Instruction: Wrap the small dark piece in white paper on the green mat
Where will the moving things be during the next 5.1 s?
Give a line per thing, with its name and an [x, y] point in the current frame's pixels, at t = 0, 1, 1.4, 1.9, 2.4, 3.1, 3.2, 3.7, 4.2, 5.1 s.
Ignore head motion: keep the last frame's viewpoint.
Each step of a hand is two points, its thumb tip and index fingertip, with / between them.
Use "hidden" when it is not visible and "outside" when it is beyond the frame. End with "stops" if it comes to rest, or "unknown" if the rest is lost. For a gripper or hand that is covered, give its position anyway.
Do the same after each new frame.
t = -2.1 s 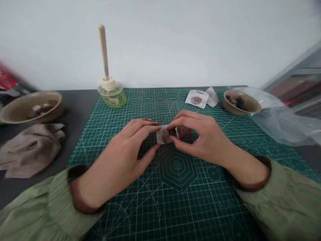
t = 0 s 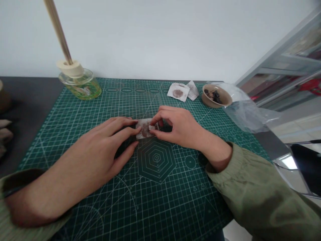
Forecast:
small dark rounded piece: [157, 127] [155, 129] [146, 128] [141, 137] [142, 139] [140, 139] [142, 138] [145, 142] [142, 141] [141, 137]
left hand: [136, 143]/[142, 132] [135, 143]/[142, 131] [139, 143]/[143, 126] [140, 141]/[138, 132] [137, 137]/[138, 135] [143, 146]/[139, 135] [142, 145]/[139, 137] [146, 149]/[145, 141] [145, 149]/[141, 137] [143, 147]/[139, 133]
right hand: [148, 130]/[149, 126] [147, 131]/[148, 128] [141, 133]/[144, 126] [142, 152]/[142, 131] [144, 154]/[142, 134] [141, 158]/[143, 133] [140, 162]/[143, 134] [136, 145]/[151, 140] [137, 156]/[148, 141] [138, 156]/[148, 140]

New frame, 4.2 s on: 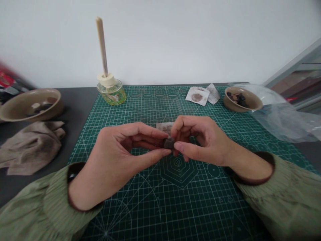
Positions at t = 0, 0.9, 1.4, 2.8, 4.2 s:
small dark rounded piece: [169, 144] [169, 141] [169, 141] [170, 141] [171, 132]
left hand: [171, 152]/[169, 141] [170, 150]/[169, 137] [170, 151]/[169, 138] [170, 151]/[170, 139] [159, 145]/[164, 133]
right hand: [165, 158]/[174, 145] [167, 158]/[174, 143] [165, 157]/[175, 142] [169, 147]/[173, 139] [169, 134]/[169, 130]

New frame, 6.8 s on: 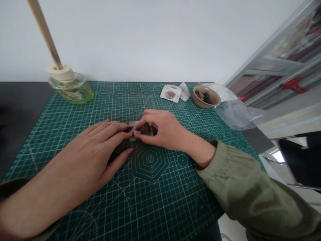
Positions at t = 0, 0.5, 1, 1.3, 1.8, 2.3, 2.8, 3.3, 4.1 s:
small dark rounded piece: [143, 130] [148, 132] [144, 130] [137, 131] [133, 139] [134, 140] [134, 141] stops
left hand: [132, 151]/[138, 137] [130, 149]/[142, 135] [131, 151]/[139, 137] [133, 143]/[136, 130] [129, 142]/[126, 136] [131, 145]/[125, 141] [131, 145]/[128, 139] [131, 146]/[130, 140] [130, 147]/[130, 142]
right hand: [137, 134]/[139, 132] [139, 135]/[141, 133] [137, 136]/[140, 132] [136, 144]/[136, 131] [134, 156]/[134, 134] [133, 157]/[135, 136] [134, 158]/[135, 135] [138, 161]/[137, 136] [141, 159]/[137, 137]

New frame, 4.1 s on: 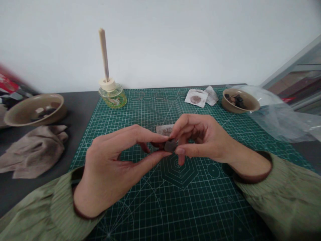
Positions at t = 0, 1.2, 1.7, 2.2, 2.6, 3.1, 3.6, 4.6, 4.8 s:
crumpled brown cloth: [35, 150] [35, 150] [35, 150] [35, 150] [35, 150] outside outside hidden hidden
right hand: [175, 162]/[174, 141] [174, 169]/[173, 140] [172, 168]/[171, 141] [173, 167]/[172, 141] [183, 123]/[172, 128] [35, 170]/[30, 152] [5, 171]/outside unknown

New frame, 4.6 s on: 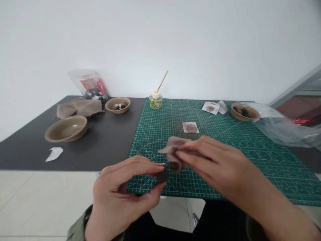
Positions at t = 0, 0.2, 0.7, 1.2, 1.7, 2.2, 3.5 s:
small dark rounded piece: [162, 175] [168, 178] [169, 180] [173, 190] [179, 203] [183, 212] [186, 223]
crumpled brown cloth: [176, 152] [181, 152] [192, 152] [168, 175] [200, 157] stops
left hand: [160, 178]/[164, 176] [165, 181]/[172, 180] [167, 180]/[174, 180] [166, 177]/[167, 181] [173, 202]/[189, 196] [189, 225]/[188, 208] [189, 232]/[186, 219]
right hand: [194, 160]/[177, 164] [197, 162]/[182, 167] [199, 159]/[182, 158] [185, 168]/[171, 170] [202, 159]/[196, 155] [202, 162]/[196, 158] [202, 163]/[196, 158]

